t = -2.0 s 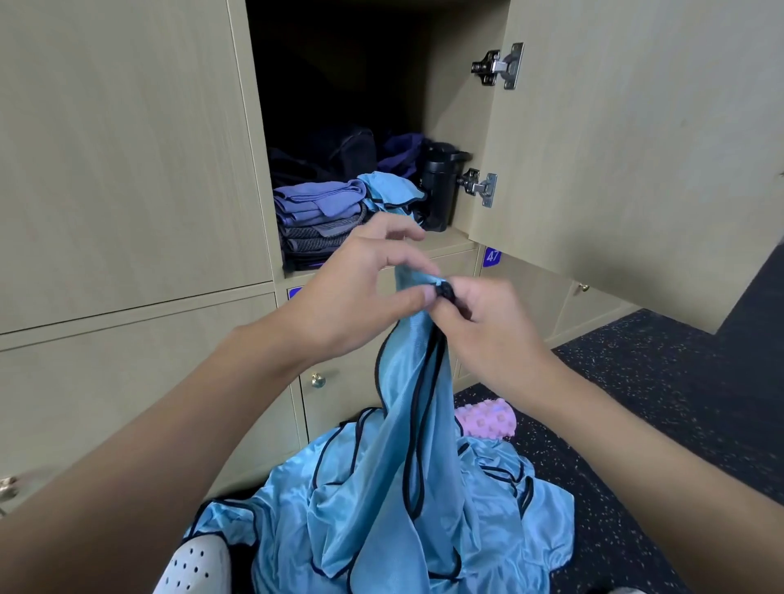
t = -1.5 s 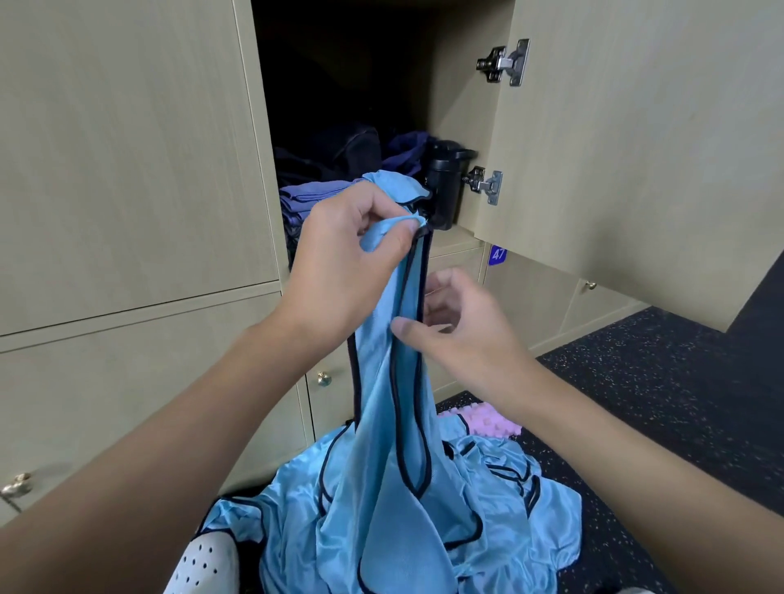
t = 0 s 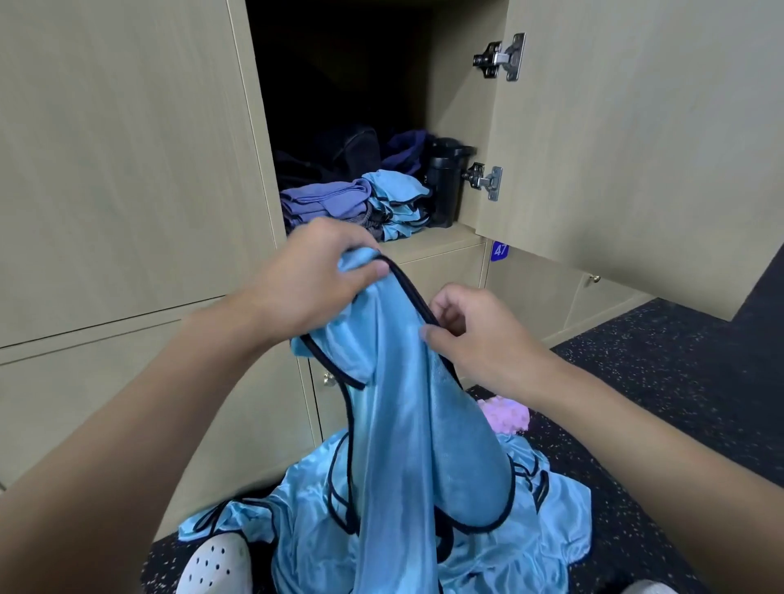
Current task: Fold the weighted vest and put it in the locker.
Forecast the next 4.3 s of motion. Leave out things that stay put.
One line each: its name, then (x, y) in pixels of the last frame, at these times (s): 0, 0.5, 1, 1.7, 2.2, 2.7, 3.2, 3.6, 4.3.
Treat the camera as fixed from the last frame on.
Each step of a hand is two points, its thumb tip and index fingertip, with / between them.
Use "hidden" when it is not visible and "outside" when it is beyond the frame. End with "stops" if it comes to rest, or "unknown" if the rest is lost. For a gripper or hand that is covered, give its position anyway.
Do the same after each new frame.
light blue vest with black trim: (404, 410) (405, 427) (402, 406) (401, 423) (402, 425) (405, 437) (392, 431) (378, 416) (406, 430)
left hand: (387, 263)/(376, 274) (420, 340)/(429, 301) (386, 300)/(388, 286) (412, 241)/(410, 273) (403, 245)/(404, 273) (443, 291)/(443, 275) (420, 279)/(418, 294) (391, 256)/(390, 273) (442, 312)/(431, 308)
right hand: (421, 327)/(431, 330) (413, 320)/(427, 323) (455, 302)/(460, 312) (434, 322)/(438, 277) (421, 325)/(430, 311) (429, 303)/(443, 306) (440, 304)/(425, 270) (450, 294)/(447, 286) (444, 299)/(435, 258)

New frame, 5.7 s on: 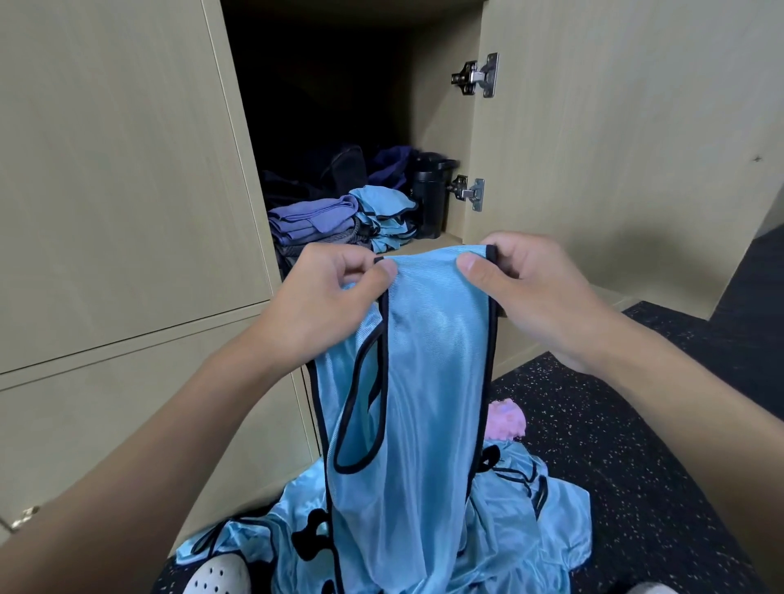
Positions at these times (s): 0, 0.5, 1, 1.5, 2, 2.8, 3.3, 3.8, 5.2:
light blue vest with black trim: (410, 410) (398, 441) (397, 430) (413, 454) (417, 417) (439, 361) (428, 384) (455, 381) (434, 391)
left hand: (391, 262)/(363, 302) (451, 314)/(444, 306) (422, 278)/(405, 302) (389, 311)/(404, 276) (415, 274)/(409, 248) (387, 208)/(383, 204) (372, 204)/(345, 177) (399, 248)/(366, 202) (384, 260)/(348, 190)
right hand: (457, 255)/(471, 284) (436, 269)/(407, 300) (441, 309)/(428, 299) (465, 275)/(448, 286) (419, 299)/(406, 309) (457, 216)/(478, 223) (445, 262)/(434, 254) (436, 269)/(464, 218) (437, 319)/(467, 223)

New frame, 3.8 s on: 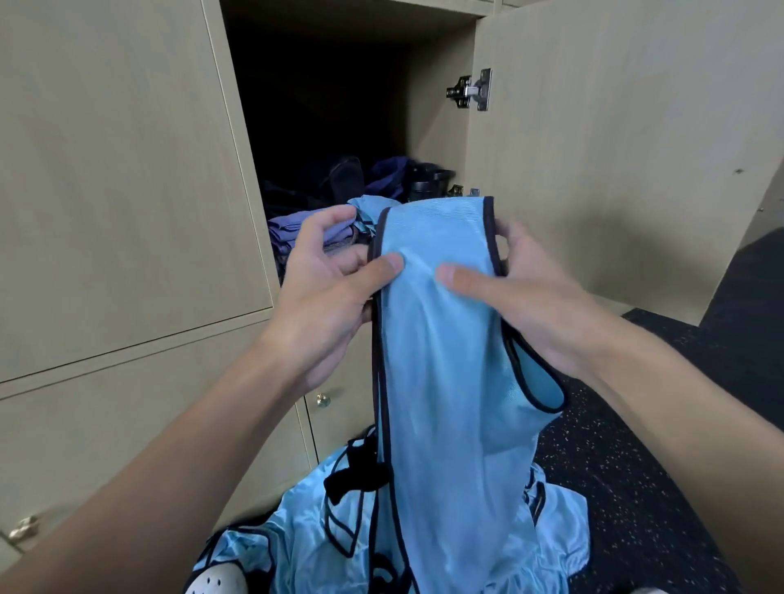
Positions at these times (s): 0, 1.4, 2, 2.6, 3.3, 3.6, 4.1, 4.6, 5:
light blue vest with black trim: (451, 386) (431, 396) (444, 421) (437, 392) (425, 388) (435, 402) (429, 395) (409, 397) (433, 404)
left hand: (396, 257)/(365, 214) (382, 269)/(347, 202) (389, 284)/(352, 235) (398, 313)/(357, 229) (383, 282)/(373, 251) (418, 350)/(412, 296) (387, 304)/(364, 312) (388, 298)/(361, 313) (388, 307)/(369, 332)
right hand: (432, 278)/(458, 229) (434, 326)/(462, 233) (454, 295)/(493, 212) (448, 279)/(496, 201) (465, 277)/(493, 226) (465, 276)/(476, 246) (478, 269)/(488, 295) (445, 340)/(473, 346) (452, 333)/(459, 326)

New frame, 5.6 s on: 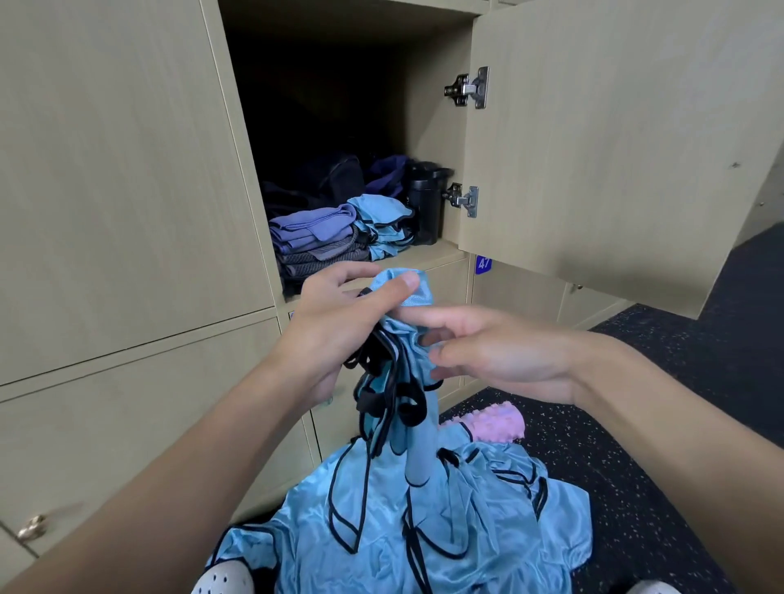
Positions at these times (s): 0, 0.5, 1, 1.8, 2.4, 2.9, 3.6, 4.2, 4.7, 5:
light blue vest with black trim: (402, 374) (412, 372) (443, 390) (438, 370) (425, 329) (444, 338) (393, 226) (376, 173) (369, 196) (366, 204)
left hand: (416, 281)/(394, 272) (359, 257)/(371, 254) (445, 338)/(386, 237) (442, 347)/(382, 228) (404, 287)/(343, 221) (430, 384)/(423, 266) (392, 240)/(354, 191) (373, 183)/(363, 164) (365, 201)/(356, 186) (364, 213)/(353, 196)
right hand: (426, 359)/(370, 316) (410, 365)/(406, 297) (433, 287)/(434, 268) (428, 306)/(445, 248) (417, 353)/(421, 244) (439, 344)/(422, 278) (398, 237)/(418, 195) (377, 174)/(391, 155) (368, 201)/(376, 190) (364, 210)/(375, 199)

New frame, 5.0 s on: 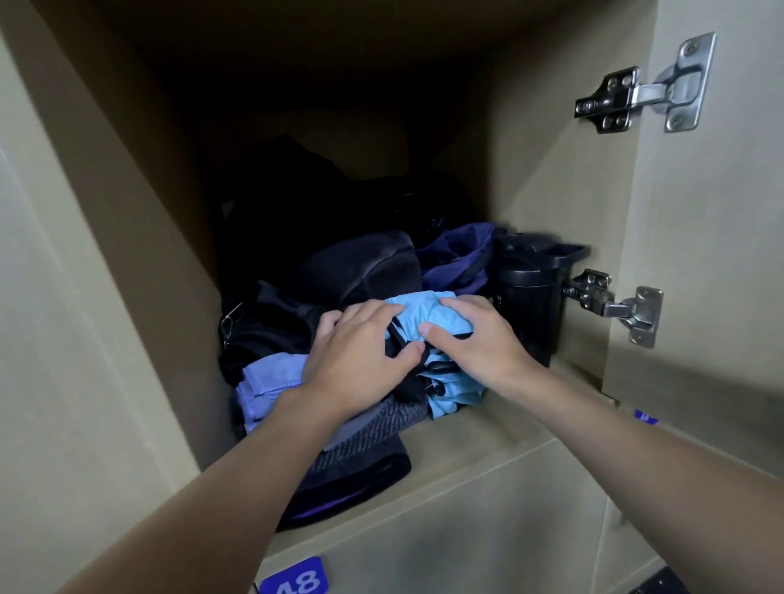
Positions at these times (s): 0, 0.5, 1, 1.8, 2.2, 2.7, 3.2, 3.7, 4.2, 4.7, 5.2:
light blue vest with black trim: (424, 318) (438, 309) (441, 357) stops
left hand: (419, 335)/(402, 298) (427, 318)/(406, 278) (505, 451)/(493, 415) outside outside outside unknown
right hand: (420, 325)/(439, 298) (440, 310)/(454, 273) (530, 470)/(530, 433) outside outside outside outside unknown

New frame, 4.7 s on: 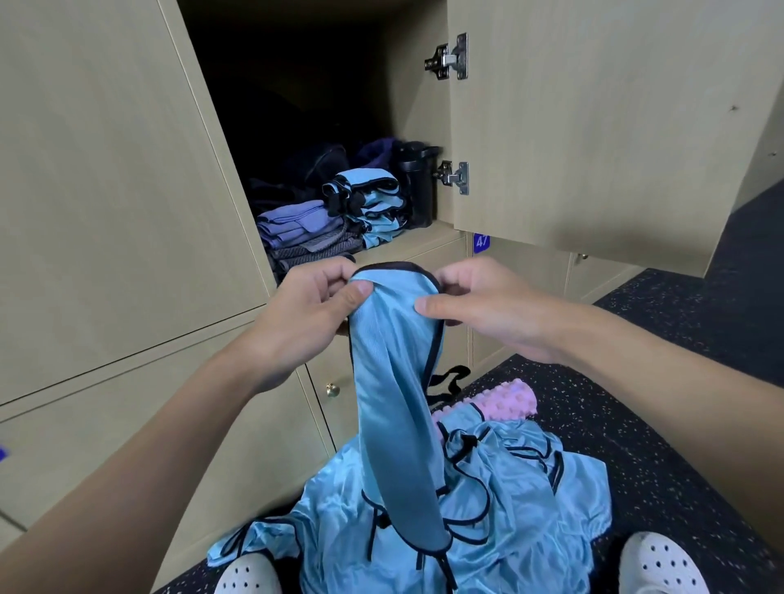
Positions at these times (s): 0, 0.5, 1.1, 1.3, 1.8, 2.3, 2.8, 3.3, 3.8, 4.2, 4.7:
light blue vest with black trim: (398, 398) (377, 382) (391, 403) (385, 404) (433, 431) (436, 443) (409, 413) (408, 427) (431, 434) (425, 430) (399, 415)
left hand: (366, 280)/(371, 299) (332, 238)/(344, 248) (296, 224)/(305, 233) (309, 249)/(313, 248) (350, 296)/(361, 307) (413, 350)/(415, 327) (360, 312)/(365, 293) (346, 296)/(346, 306) (411, 297)/(409, 279) (417, 283)/(407, 261) (350, 216)/(340, 247)
right hand: (412, 307)/(404, 302) (402, 313)/(395, 313) (410, 342)/(416, 333) (405, 317)/(403, 316) (397, 335)/(403, 339) (391, 326)/(404, 325) (419, 312)/(431, 315) (438, 311)/(434, 302) (407, 300)/(411, 221) (416, 301)/(414, 220) (414, 286)/(402, 283)

